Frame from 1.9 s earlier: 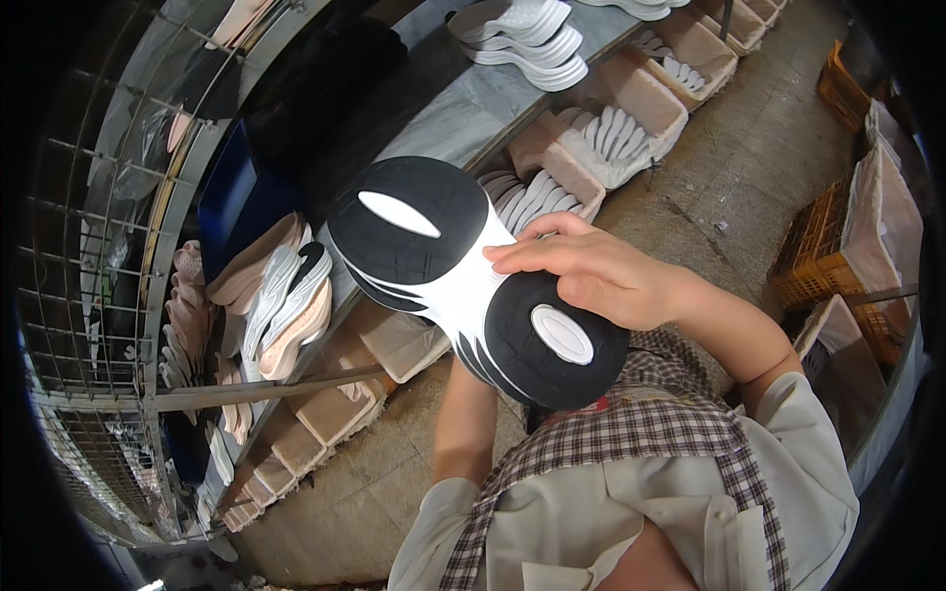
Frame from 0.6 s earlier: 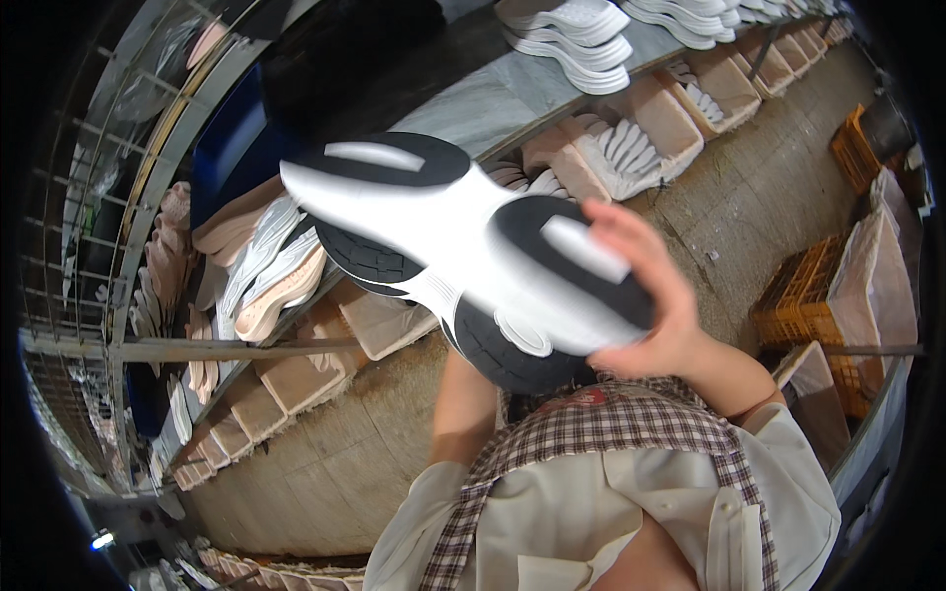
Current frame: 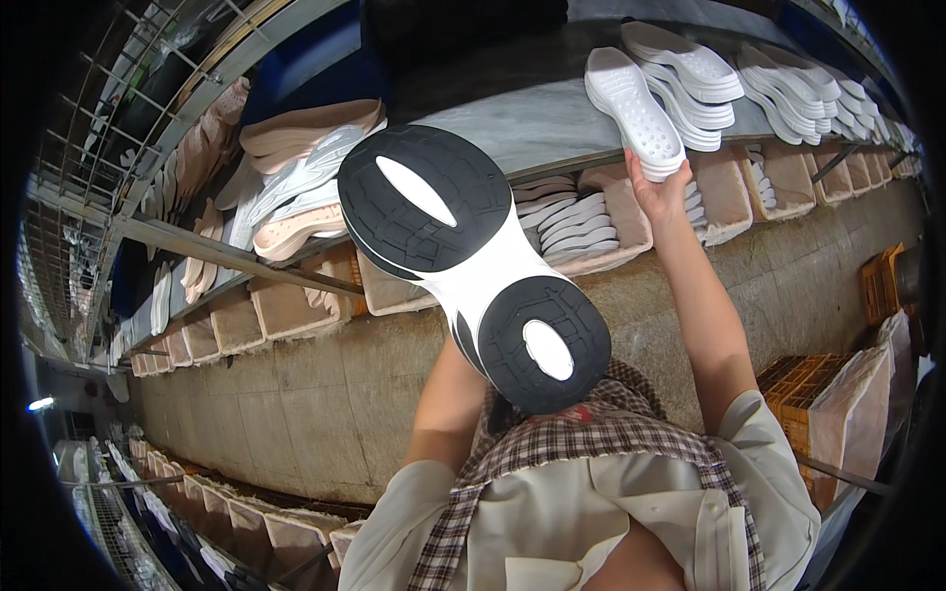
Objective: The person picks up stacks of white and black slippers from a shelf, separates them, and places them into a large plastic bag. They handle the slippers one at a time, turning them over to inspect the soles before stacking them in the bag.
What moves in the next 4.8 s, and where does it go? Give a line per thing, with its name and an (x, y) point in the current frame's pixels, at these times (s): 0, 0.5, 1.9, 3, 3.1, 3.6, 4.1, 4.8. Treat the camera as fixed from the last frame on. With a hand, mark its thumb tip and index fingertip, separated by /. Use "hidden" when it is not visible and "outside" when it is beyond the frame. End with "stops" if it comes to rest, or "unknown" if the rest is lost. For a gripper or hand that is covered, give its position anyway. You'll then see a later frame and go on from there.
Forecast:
white sole with black tread: (636, 111) (617, 115) stops
white sole with black tread: (480, 266) (485, 261) (634, 88) (650, 98) (643, 95) (630, 98) stops
white sole with black tread: (461, 293) (466, 288) (459, 246) (652, 75) (647, 74) (651, 65) (642, 71) (642, 71)
white sole with black tread: hidden (456, 303) (444, 276) (473, 258) (467, 258) (479, 253) (490, 261) (520, 273)
left hand: (458, 264)/(493, 242) (466, 251)/(498, 227) (451, 236)/(501, 204) (455, 232)/(523, 225) (451, 230)/(513, 215) (465, 223)/(528, 192) (503, 236)/(544, 281) (583, 250)/(575, 317)
right hand: (677, 154)/(653, 136) (673, 175)/(662, 175) (698, 106)/(660, 119) (714, 87)/(671, 86) (711, 81)/(667, 80) (711, 80)/(675, 88) (703, 159)/(695, 159) (634, 314)/(627, 310)

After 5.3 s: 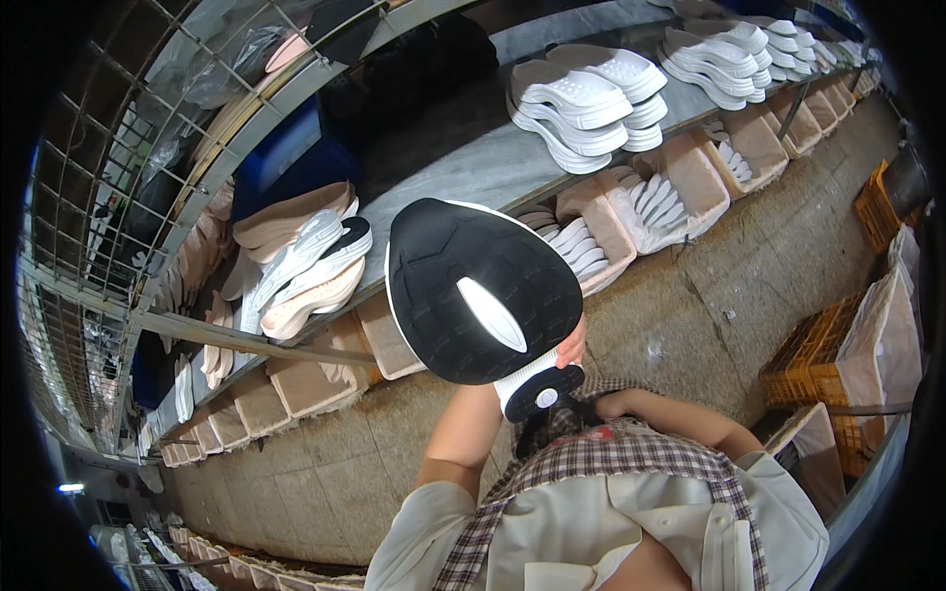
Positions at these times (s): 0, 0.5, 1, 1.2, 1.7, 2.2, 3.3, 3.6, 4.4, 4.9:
white sole with black tread: (495, 318) (487, 328) (527, 252) (537, 262) (554, 267) (540, 265) (439, 341) (440, 341) (317, 266) (288, 251)
red pen: hidden hidden hidden (654, 287) (608, 246) (640, 291) hidden hidden hidden hidden
left hand: (560, 287)/(551, 349) (548, 290)/(544, 349) (523, 268)/(512, 247) (528, 275)/(509, 257) (545, 284)/(520, 264) (526, 283)/(505, 264) (450, 306)/(526, 308) (463, 300)/(531, 308) (340, 293)/(345, 274) (349, 325)/(349, 318)
right hand: (590, 412)/(592, 413) (602, 408)/(602, 406) (643, 376)/(641, 375) (667, 312)/(664, 314) (616, 261)/(619, 256) (643, 306)/(639, 291) (626, 401)/(628, 399) (617, 401)/(618, 398) (385, 228)/(383, 239) (318, 185)/(333, 199)

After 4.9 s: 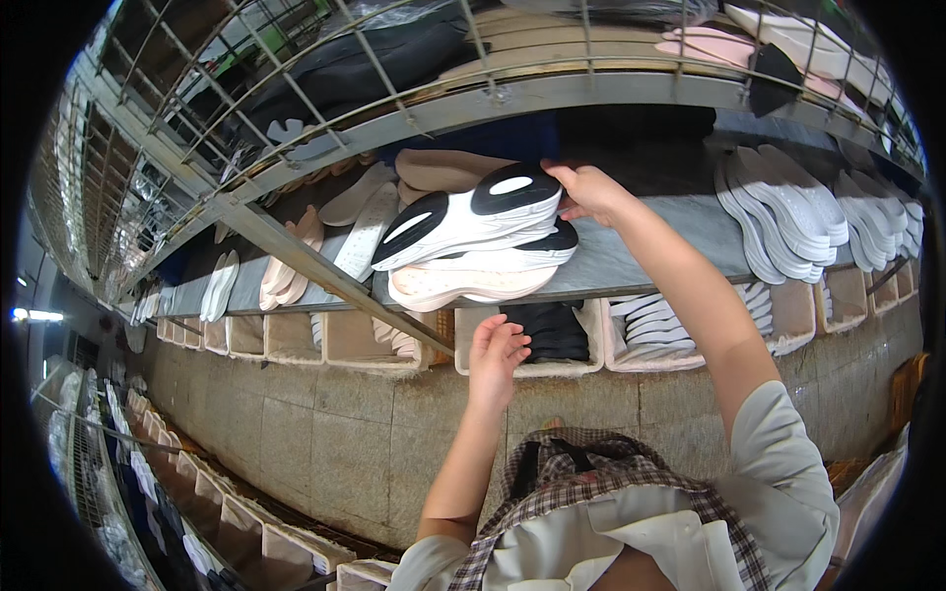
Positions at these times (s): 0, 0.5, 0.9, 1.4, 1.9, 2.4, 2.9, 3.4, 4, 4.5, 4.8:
stack of black soles: hidden (634, 108) (634, 108) (634, 108) (645, 69) (685, 169) (660, 343) (641, 394) (617, 425) (619, 440) (619, 454)
left hand: (506, 328)/(504, 320) (627, 303)/(622, 292) (717, 202)/(689, 205) (735, 197)/(722, 194) (677, 97)/(678, 102) (674, 194)/(675, 209) (620, 452)/(628, 407) (669, 384)/(670, 338) (642, 402)/(642, 380) (637, 428)/(634, 397) (627, 452)/(622, 401)
right hand: (542, 163)/(542, 184) (692, 345)/(684, 350) (725, 363)/(722, 348) (705, 313)/(702, 309) (702, 359)/(699, 359) (707, 339)/(700, 333) (701, 403)/(688, 375) (685, 432)/(654, 407) (656, 454)/(616, 441) (648, 468)/(611, 454) (652, 480)/(616, 464)

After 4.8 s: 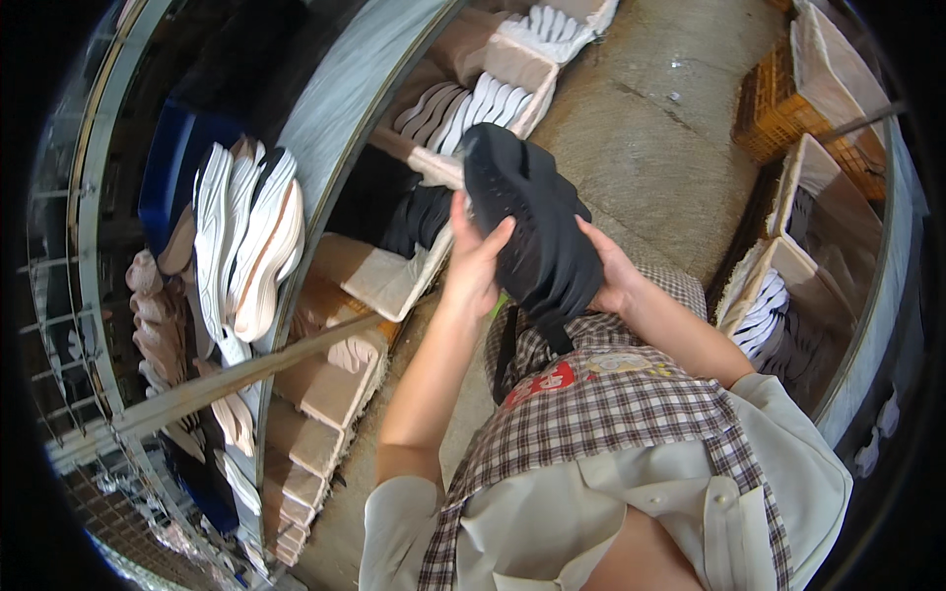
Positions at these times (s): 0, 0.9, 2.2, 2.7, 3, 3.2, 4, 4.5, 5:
stack of black soles: (532, 229) (473, 154) (497, 212) (471, 217) (456, 212) (481, 215) (485, 231) (509, 212) (484, 172)
left hand: (512, 220)/(466, 192) (428, 204)/(444, 179) (421, 222)/(440, 192) (413, 236)/(439, 197) (387, 266)/(414, 200) (419, 247)/(442, 193) (409, 231)/(449, 192) (412, 223)/(454, 169) (405, 149)/(446, 134)
right hand: (579, 213)/(539, 238) (549, 216)/(561, 115) (571, 157)/(542, 127) (584, 200)/(539, 155) (626, 140)/(563, 121) (590, 201)/(533, 148) (597, 203)/(546, 193) (620, 194)/(572, 183) (559, 158)/(512, 154)

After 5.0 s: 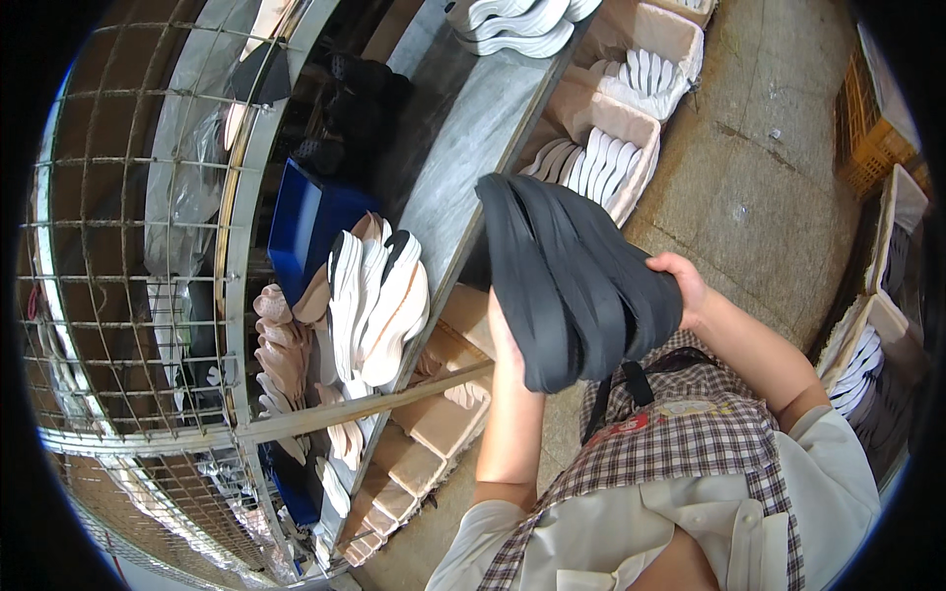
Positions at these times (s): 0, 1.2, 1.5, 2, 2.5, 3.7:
stack of black soles: (576, 281) (474, 98) stops
stack of black soles: (358, 106) (358, 128) (401, 152) (550, 286) (522, 358) (575, 391)
left hand: (509, 259)/(544, 244) (371, 140)/(378, 149) (420, 187)/(423, 197) (569, 360)/(552, 338) (497, 359)/(513, 338) (556, 358)/(577, 355)
right hand: (648, 257)/(608, 250) (613, 180)/(609, 186) (582, 216)/(578, 224) (600, 263)/(570, 281) (585, 336)/(568, 298) (618, 344)/(601, 378)

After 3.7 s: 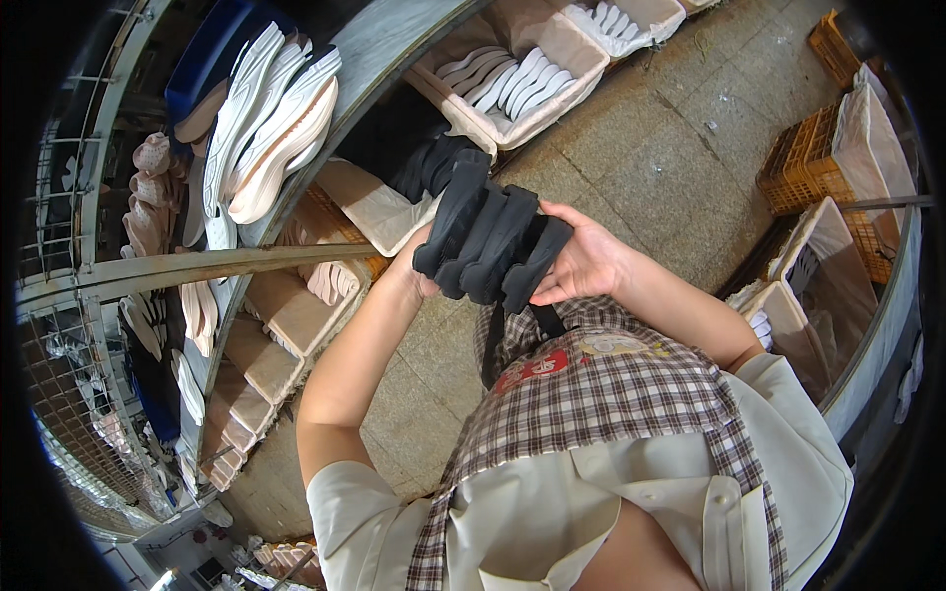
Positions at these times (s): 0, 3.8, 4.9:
stack of black soles: (491, 236) (465, 133) (511, 187)
left hand: (466, 204)/(490, 209) (369, 216)/(405, 182) (402, 201)/(434, 189)
right hand: (543, 200)/(510, 244) (542, 198)/(541, 88) (586, 158)/(546, 125)

